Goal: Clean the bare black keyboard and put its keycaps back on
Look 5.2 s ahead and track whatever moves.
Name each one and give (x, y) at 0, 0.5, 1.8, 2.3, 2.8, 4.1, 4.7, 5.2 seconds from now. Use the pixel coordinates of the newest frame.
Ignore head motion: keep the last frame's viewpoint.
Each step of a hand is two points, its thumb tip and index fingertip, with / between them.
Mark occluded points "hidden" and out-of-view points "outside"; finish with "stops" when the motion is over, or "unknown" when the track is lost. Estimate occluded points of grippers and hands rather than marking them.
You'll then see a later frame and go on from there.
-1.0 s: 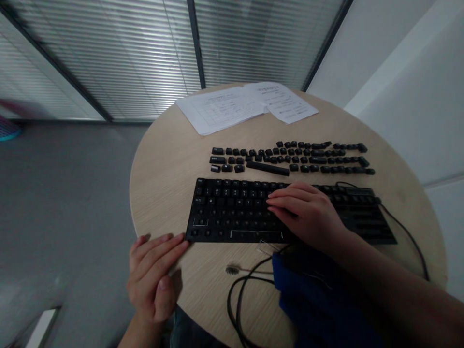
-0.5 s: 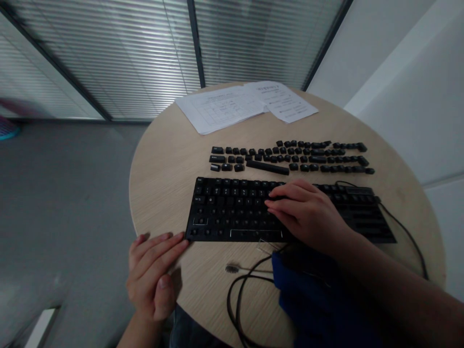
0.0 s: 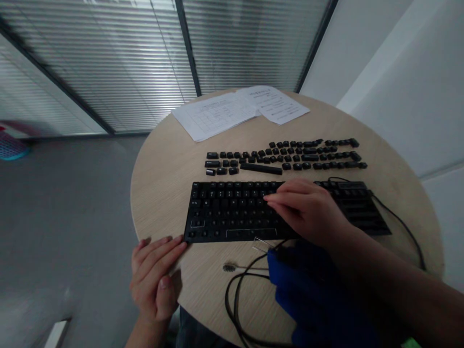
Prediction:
small black keycap: (272, 144) (272, 144) (272, 133) (282, 209) (284, 210) hidden hidden hidden
right hand: (275, 199)/(269, 202) (315, 169)/(309, 172) (274, 135)/(268, 135) (295, 217)/(282, 219) (290, 215)/(276, 213) (274, 204)/(265, 194) (270, 204)/(268, 208) (271, 204)/(266, 201)

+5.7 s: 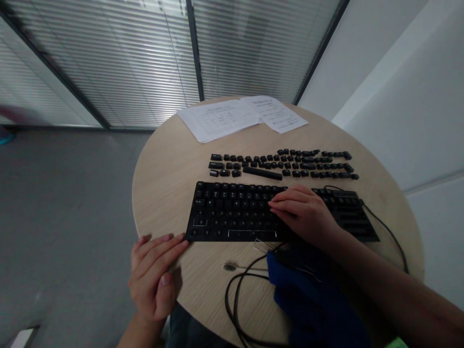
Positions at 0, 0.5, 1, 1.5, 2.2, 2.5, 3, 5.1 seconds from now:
right hand: (272, 208)/(270, 209) (274, 207)/(274, 210) (272, 208)/(269, 211) (275, 209)/(274, 213) (274, 208)/(271, 212) (275, 208)/(270, 212) (273, 206)/(271, 210) (280, 148)/(273, 147)

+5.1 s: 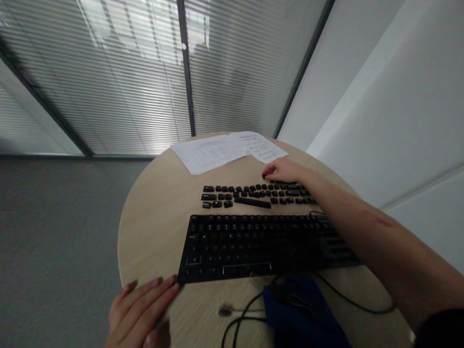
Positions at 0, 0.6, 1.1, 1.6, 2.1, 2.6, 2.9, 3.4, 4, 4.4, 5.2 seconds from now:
small black keycap: (265, 177) (273, 235) (271, 235) hidden hidden hidden hidden hidden hidden hidden hidden
small black keycap: (274, 181) (274, 181) (274, 181) (274, 181) (274, 181) (274, 181) (272, 179) (280, 189) (278, 236) (279, 234) hidden
right hand: (269, 177)/(263, 177) (277, 237)/(270, 234) (273, 236)/(268, 238) (271, 236)/(277, 246) (295, 211)/(288, 210) (285, 180)/(282, 181) (274, 180)/(271, 178) (279, 191)/(279, 189) (278, 238)/(276, 238) (279, 236)/(279, 239) (285, 229)/(283, 225)

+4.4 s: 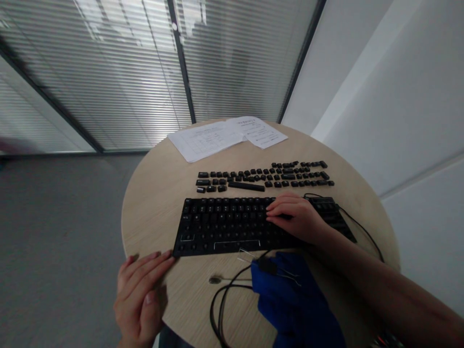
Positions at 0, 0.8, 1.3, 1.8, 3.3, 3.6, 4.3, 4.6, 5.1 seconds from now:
right hand: (267, 217)/(268, 220) (274, 210)/(272, 207) (270, 217)/(270, 218) (270, 217)/(268, 218) (270, 216)/(268, 219) (273, 214)/(271, 215) (271, 217)/(271, 219) stops

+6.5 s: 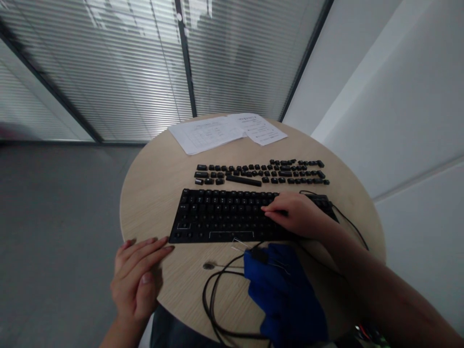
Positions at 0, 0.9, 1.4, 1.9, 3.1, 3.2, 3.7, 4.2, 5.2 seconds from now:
small black keycap: (273, 161) (273, 161) (273, 161) (266, 154) (268, 205) (268, 204) (268, 205) (268, 205) hidden
right hand: (268, 214)/(263, 214) (290, 183)/(283, 182) (275, 159)/(273, 157) (266, 156)/(265, 154) (270, 210)/(270, 213) stops

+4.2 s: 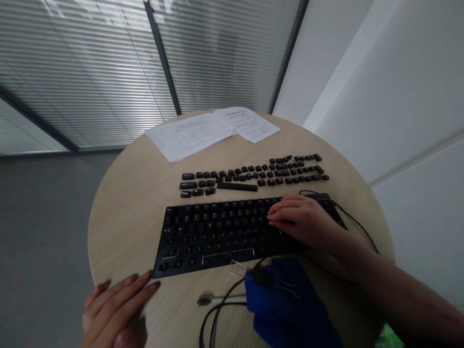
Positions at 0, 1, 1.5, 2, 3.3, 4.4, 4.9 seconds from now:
right hand: (271, 220)/(271, 224) (272, 219)/(271, 224) (271, 219)/(269, 222) (272, 219)/(272, 226) (277, 220)/(262, 200) (282, 214)/(268, 197) (285, 218)/(270, 198)

